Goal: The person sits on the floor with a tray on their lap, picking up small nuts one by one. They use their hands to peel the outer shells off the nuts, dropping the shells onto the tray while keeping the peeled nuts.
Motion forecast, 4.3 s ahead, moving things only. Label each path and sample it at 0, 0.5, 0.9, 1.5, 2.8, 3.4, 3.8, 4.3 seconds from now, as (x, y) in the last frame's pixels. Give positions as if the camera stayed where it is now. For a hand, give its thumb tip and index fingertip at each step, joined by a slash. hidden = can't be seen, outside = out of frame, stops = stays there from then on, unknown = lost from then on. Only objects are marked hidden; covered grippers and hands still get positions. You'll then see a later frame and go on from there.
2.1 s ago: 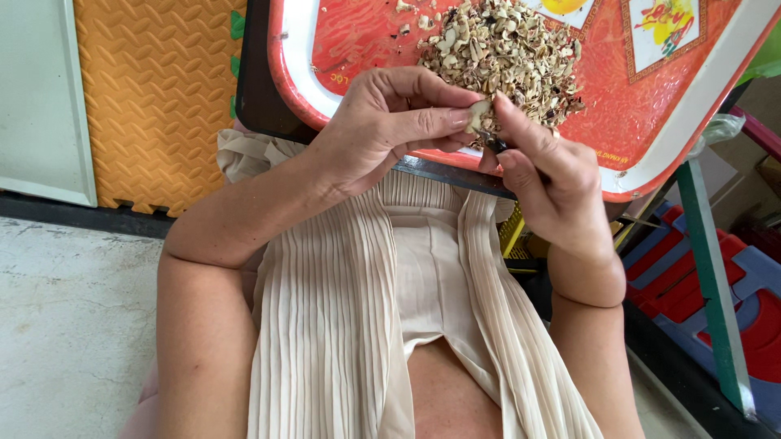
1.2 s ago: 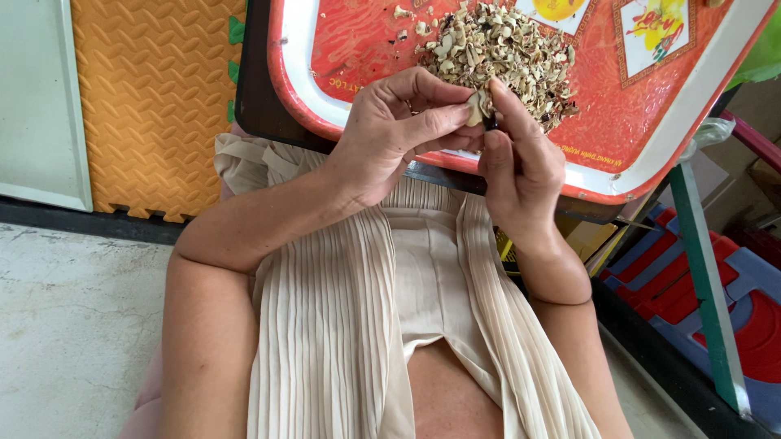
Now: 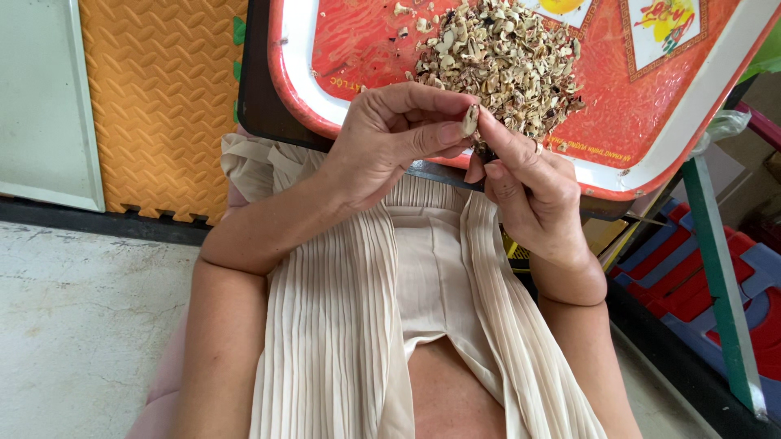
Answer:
small black-handled peeling knife: (487, 155) (486, 156) (487, 156) (501, 142) (479, 149) (490, 142) (511, 135) (493, 147)
cashew nut: (470, 119) (470, 126) (473, 131) (469, 124) (465, 115) (478, 123) (475, 103) (474, 104)
left hand: (457, 133)/(465, 103) (458, 144)/(464, 113) (459, 150)/(467, 118) (456, 134)/(469, 109) (456, 136)/(461, 102) (468, 137)/(473, 104) (462, 119)/(472, 89) (452, 110)/(473, 90)
right hand: (494, 163)/(485, 117) (493, 166)/(486, 129) (495, 156)/(491, 125) (505, 138)/(488, 94) (484, 151)/(476, 121) (495, 151)/(491, 115) (514, 135)/(517, 80) (494, 158)/(498, 113)

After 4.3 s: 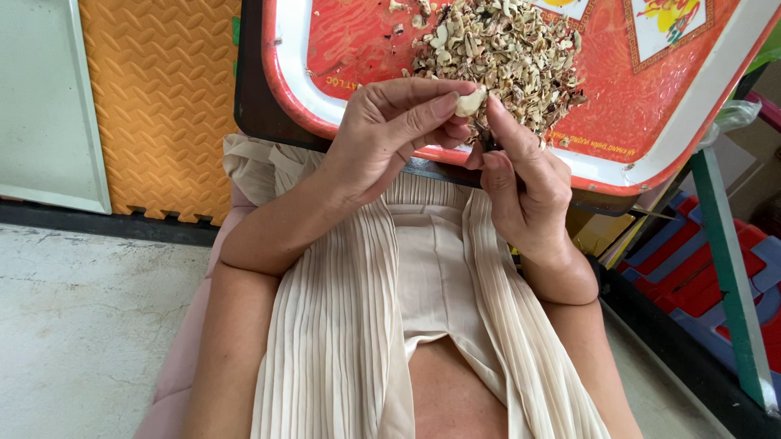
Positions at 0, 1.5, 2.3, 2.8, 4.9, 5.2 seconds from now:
small black-handled peeling knife: (491, 144) (490, 151) (482, 151) hidden (704, 59) (631, 98)
cashew nut: (470, 101) (474, 131) (464, 118) (468, 121) hidden hidden
left hand: (448, 108)/(469, 87) (459, 136)/(472, 117) (443, 117)/(469, 106) (448, 126)/(469, 112) unknown
right hand: (492, 156)/(495, 109) (495, 158)/(492, 108) (489, 160)/(487, 119) (491, 151)/(487, 121) (675, 45)/(660, 39) (605, 112)/(611, 64)

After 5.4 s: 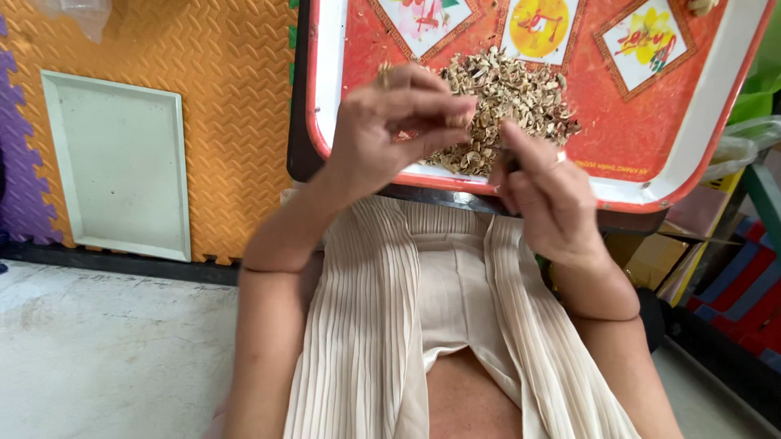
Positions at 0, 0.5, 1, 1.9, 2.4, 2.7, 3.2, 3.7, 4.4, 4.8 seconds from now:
small black-handled peeling knife: (510, 162) (470, 190) (467, 194) (466, 200) (473, 200) (487, 175) (459, 197) (460, 200) (467, 205) (471, 208)
cashew nut: (461, 118) (450, 161) (446, 172) (445, 184) (452, 181) (436, 151) (434, 169) (437, 185) (447, 180) (450, 186)
left hand: (466, 134)/(468, 99) (442, 172)/(447, 143) (439, 185)/(438, 158) (443, 206)/(432, 159) (448, 198)/(442, 151) (436, 168)/(431, 120) (433, 178)/(419, 158) (437, 193)/(419, 177) (446, 198)/(440, 158) (450, 201)/(446, 166)
right hand: (516, 172)/(507, 124) (483, 197)/(466, 154) (473, 200)/(454, 164) (470, 204)/(452, 171) (478, 200)/(459, 174) (492, 172)/(470, 137) (467, 205)/(453, 165) (469, 203)/(447, 176) (468, 203)/(452, 177) (471, 207)/(455, 180)

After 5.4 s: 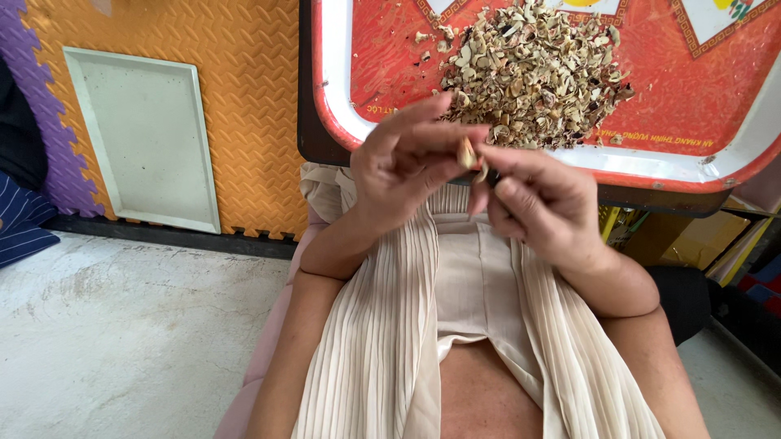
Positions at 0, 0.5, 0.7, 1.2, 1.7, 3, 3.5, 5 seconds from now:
small black-handled peeling knife: (492, 178) (484, 179) (482, 178) (484, 178) (486, 178) (473, 155) (477, 153) (468, 154)
cashew nut: (466, 154) (454, 145) (457, 150) (459, 156) (461, 155) (457, 126) (458, 138) (451, 127)
left hand: (460, 171)/(452, 108) (441, 154)/(451, 125) (444, 159)/(460, 130) (450, 170)/(453, 142) (455, 168)/(463, 138) (444, 138)/(454, 107) (457, 147)/(459, 116) (439, 138)/(441, 121)
right hand: (505, 179)/(486, 144) (495, 188)/(480, 143) (491, 187)/(476, 142) (481, 179)/(460, 154) (485, 185)/(474, 143) (482, 166)/(485, 110) (482, 161)/(476, 119) (476, 162)/(473, 103)

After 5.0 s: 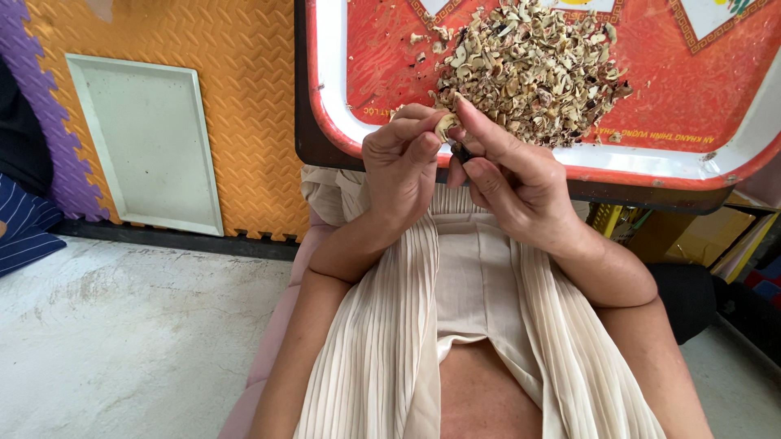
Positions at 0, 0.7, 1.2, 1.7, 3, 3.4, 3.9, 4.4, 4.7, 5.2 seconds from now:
small black-handled peeling knife: (463, 154) (471, 125) (478, 130) (467, 134) (477, 142) (477, 145) (485, 159) (475, 163) (469, 165) (464, 155)
cashew nut: (445, 127) (452, 116) (449, 96) (447, 106) (453, 111) (459, 128) (451, 130) (442, 134) stops
left hand: (434, 138)/(436, 121) (446, 130)/(437, 114) (435, 104)/(445, 90) (434, 118)/(433, 105) (448, 129)/(436, 113) (453, 145)/(440, 142) (444, 146)/(437, 140) (429, 147)/(432, 120) (431, 144)/(437, 122) (434, 148)/(430, 127)
right hand: (471, 162)/(467, 103) (476, 133)/(469, 95) (488, 135)/(472, 74) (474, 143)/(464, 84) (487, 149)/(473, 84) (484, 157)/(474, 104) (494, 153)/(471, 121) (483, 172)/(465, 121) (476, 174)/(460, 124) (474, 164)/(456, 126)

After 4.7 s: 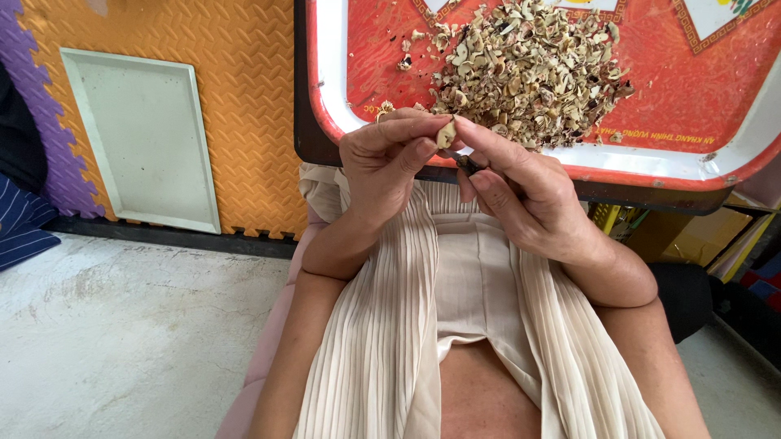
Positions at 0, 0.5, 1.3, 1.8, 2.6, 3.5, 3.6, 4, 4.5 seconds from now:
small black-handled peeling knife: (470, 166) (465, 155) (467, 140) (471, 139) (477, 139) (465, 141) (468, 140) (493, 136) (488, 149)
cashew nut: (445, 135) (442, 138) (442, 111) (439, 113) (442, 100) (440, 115) (443, 116) (449, 117) (456, 119)
left hand: (432, 144)/(438, 122) (435, 148)/(430, 127) (430, 122)/(437, 93) (432, 120)/(433, 96) (431, 109)/(440, 82) (434, 125)/(429, 109) (437, 126)/(432, 110) (441, 123)/(442, 96) (452, 137)/(450, 102)
right hand: (477, 174)/(461, 124) (474, 165)/(458, 126) (475, 149)/(456, 96) (485, 136)/(454, 103) (481, 149)/(474, 92) (474, 147)/(459, 108) (478, 146)/(461, 110) (499, 150)/(486, 103) (494, 161)/(479, 113)

